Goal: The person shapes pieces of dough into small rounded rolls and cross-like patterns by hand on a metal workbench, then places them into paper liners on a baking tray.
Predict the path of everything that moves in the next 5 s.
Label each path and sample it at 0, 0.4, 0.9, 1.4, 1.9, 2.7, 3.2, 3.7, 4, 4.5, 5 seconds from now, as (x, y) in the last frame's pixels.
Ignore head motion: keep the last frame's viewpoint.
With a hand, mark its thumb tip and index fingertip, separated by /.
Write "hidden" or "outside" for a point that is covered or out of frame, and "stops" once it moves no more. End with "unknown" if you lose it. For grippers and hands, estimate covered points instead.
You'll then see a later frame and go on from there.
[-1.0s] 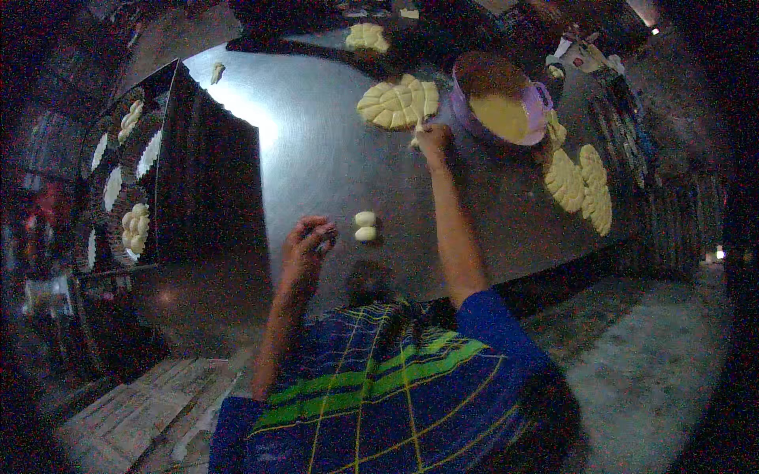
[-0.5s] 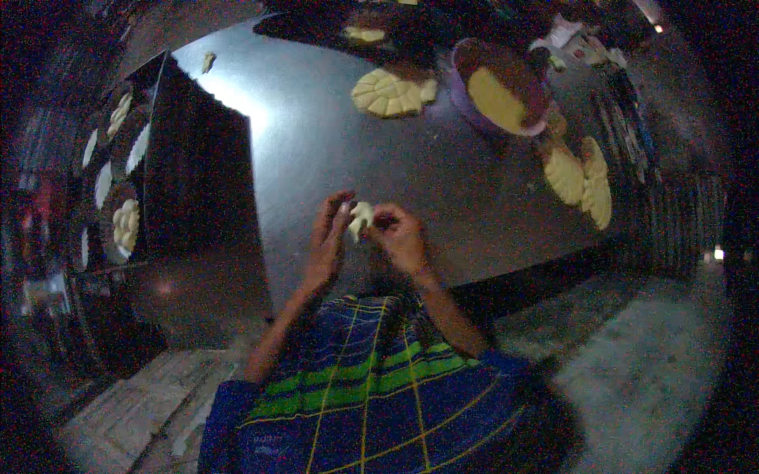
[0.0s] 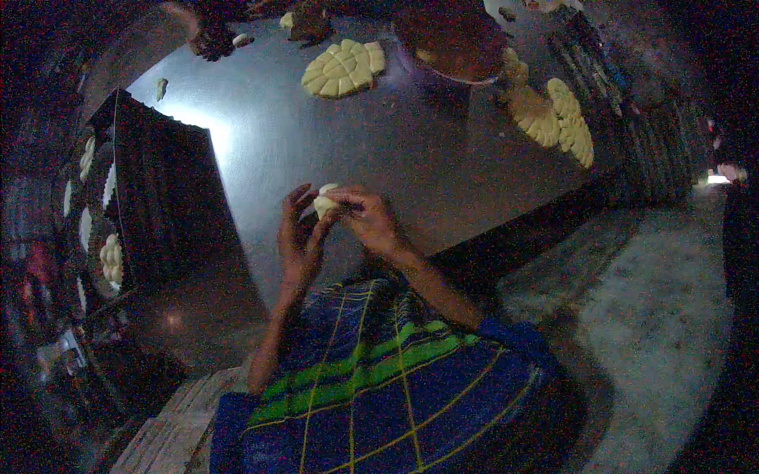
small piece of pale dough: (326, 205) (332, 209) (403, 169) (469, 134) (465, 110) (459, 79) (372, 145) (310, 155) (328, 164) (305, 164) (308, 169)
left hand: (334, 217)/(310, 185) (329, 220)/(312, 188) (370, 222)/(361, 210) (301, 188)/(299, 179) (274, 256)/(270, 251) (320, 229)/(317, 225) (363, 166)/(370, 168) (303, 156)/(301, 149) (315, 164)/(317, 156) (296, 159)/(308, 158) (301, 165)/(307, 152)
right hand: (341, 213)/(335, 199) (337, 215)/(334, 199) (363, 254)/(352, 242) (477, 138)/(475, 125) (449, 80)/(435, 76) (469, 81)/(451, 80) (384, 153)/(376, 111) (331, 176)/(316, 169) (336, 168)/(329, 149) (309, 161)/(299, 146) (320, 160)/(317, 155)

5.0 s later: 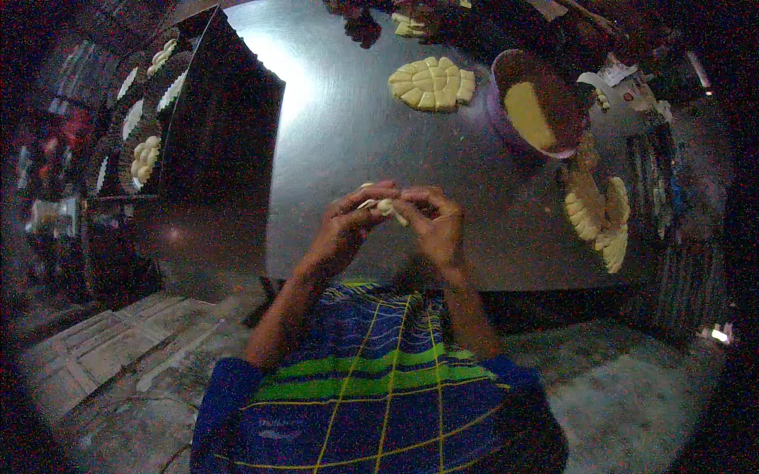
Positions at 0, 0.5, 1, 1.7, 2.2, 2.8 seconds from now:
small piece of pale dough: (385, 209) (382, 244) (380, 251) (352, 185) (363, 193) (356, 201)
left hand: (382, 206)/(391, 190) (375, 246)/(379, 237) (374, 245)/(371, 247) (337, 182)/(329, 162) (364, 200)/(357, 189) (344, 210)/(338, 205)
right hand: (402, 203)/(400, 195) (385, 251)/(385, 232) (382, 241)/(381, 242) (365, 193)/(354, 178) (369, 187)/(363, 179) (479, 103)/(478, 98)

